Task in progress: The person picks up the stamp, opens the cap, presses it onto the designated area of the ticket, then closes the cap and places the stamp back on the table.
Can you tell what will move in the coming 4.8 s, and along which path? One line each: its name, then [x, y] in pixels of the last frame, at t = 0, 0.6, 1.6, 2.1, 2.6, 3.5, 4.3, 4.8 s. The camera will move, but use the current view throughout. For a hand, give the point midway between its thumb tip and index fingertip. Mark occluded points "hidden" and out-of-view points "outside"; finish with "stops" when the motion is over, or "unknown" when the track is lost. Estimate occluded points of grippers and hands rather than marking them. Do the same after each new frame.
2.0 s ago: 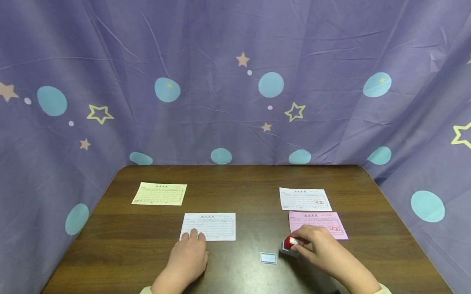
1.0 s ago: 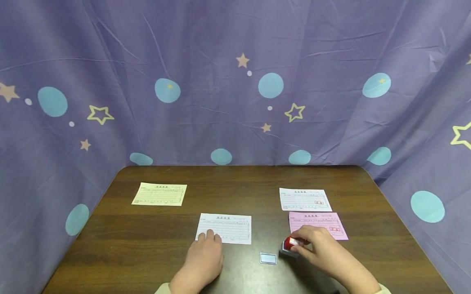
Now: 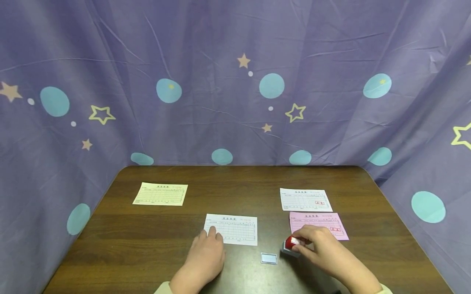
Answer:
red stamp: [291, 246] [292, 245] [286, 242] [280, 236] [273, 233] stops
white paper ticket: [230, 229] [231, 227] [241, 229] [248, 230] [254, 232] stops
left hand: [216, 246] [216, 247] [227, 249] [233, 251] [238, 251] stops
right hand: [285, 246] [286, 245] [280, 241] [273, 235] [265, 232] stops

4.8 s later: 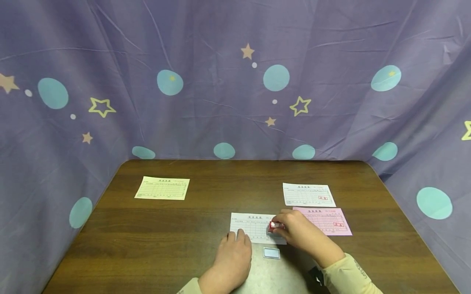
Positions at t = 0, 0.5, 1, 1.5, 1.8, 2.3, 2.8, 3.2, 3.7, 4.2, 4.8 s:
red stamp: [275, 228] [275, 228] [275, 228] [275, 229] [274, 228] [274, 228] [273, 226] [276, 223] [285, 224] [288, 230] [290, 233]
right hand: [267, 228] [267, 228] [266, 229] [267, 229] [267, 228] [267, 228] [266, 229] [270, 222] [280, 224] [283, 230] [286, 232]

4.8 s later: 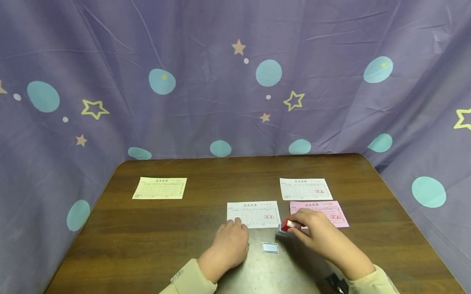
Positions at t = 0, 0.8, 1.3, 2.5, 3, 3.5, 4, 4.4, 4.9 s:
white paper ticket: [253, 215] [255, 210] [256, 206] [255, 198] [255, 195] [254, 192] stops
left hand: [239, 238] [239, 232] [240, 228] [240, 220] [240, 216] [240, 212] [239, 211] [239, 207] [239, 213]

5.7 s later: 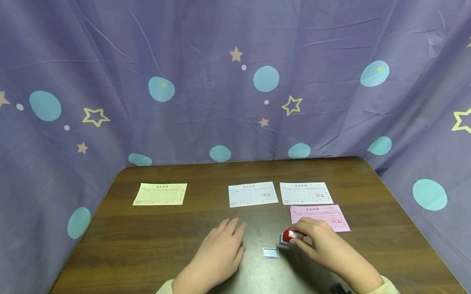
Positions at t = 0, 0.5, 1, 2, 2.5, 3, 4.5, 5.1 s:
left hand: [239, 236] [237, 251] [228, 247] [194, 226] [178, 216] [165, 210] [150, 211] [151, 213]

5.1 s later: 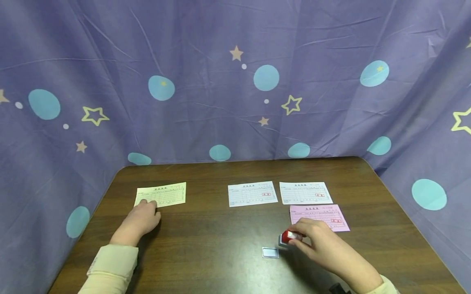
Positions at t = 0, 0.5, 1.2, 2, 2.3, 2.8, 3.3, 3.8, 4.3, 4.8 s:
yellow paper ticket: [161, 195] [163, 197] [168, 203] [175, 213] [176, 213] [177, 215] [180, 217] [185, 222] [192, 224] [196, 225]
left hand: [151, 212] [149, 215] [155, 222] [163, 234] [163, 235] [164, 237] [167, 239] [171, 245] [178, 248] [182, 248]

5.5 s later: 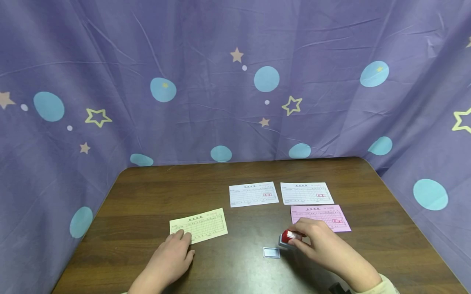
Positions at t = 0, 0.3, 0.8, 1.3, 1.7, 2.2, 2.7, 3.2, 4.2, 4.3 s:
red stamp: [288, 238] [287, 238] [288, 238] [288, 238] [287, 238] [285, 238] [282, 236] [279, 235] [259, 229] [258, 229]
yellow paper ticket: [199, 226] [200, 228] [210, 231] [215, 234] [222, 234] [232, 234] [237, 234] [239, 232] stops
left hand: [186, 248] [185, 250] [193, 254] [199, 256] [206, 256] [215, 257] [220, 257] [223, 255] stops
right hand: [281, 238] [282, 238] [281, 238] [281, 237] [280, 237] [279, 236] [276, 235] [271, 233] [251, 229] [250, 229]

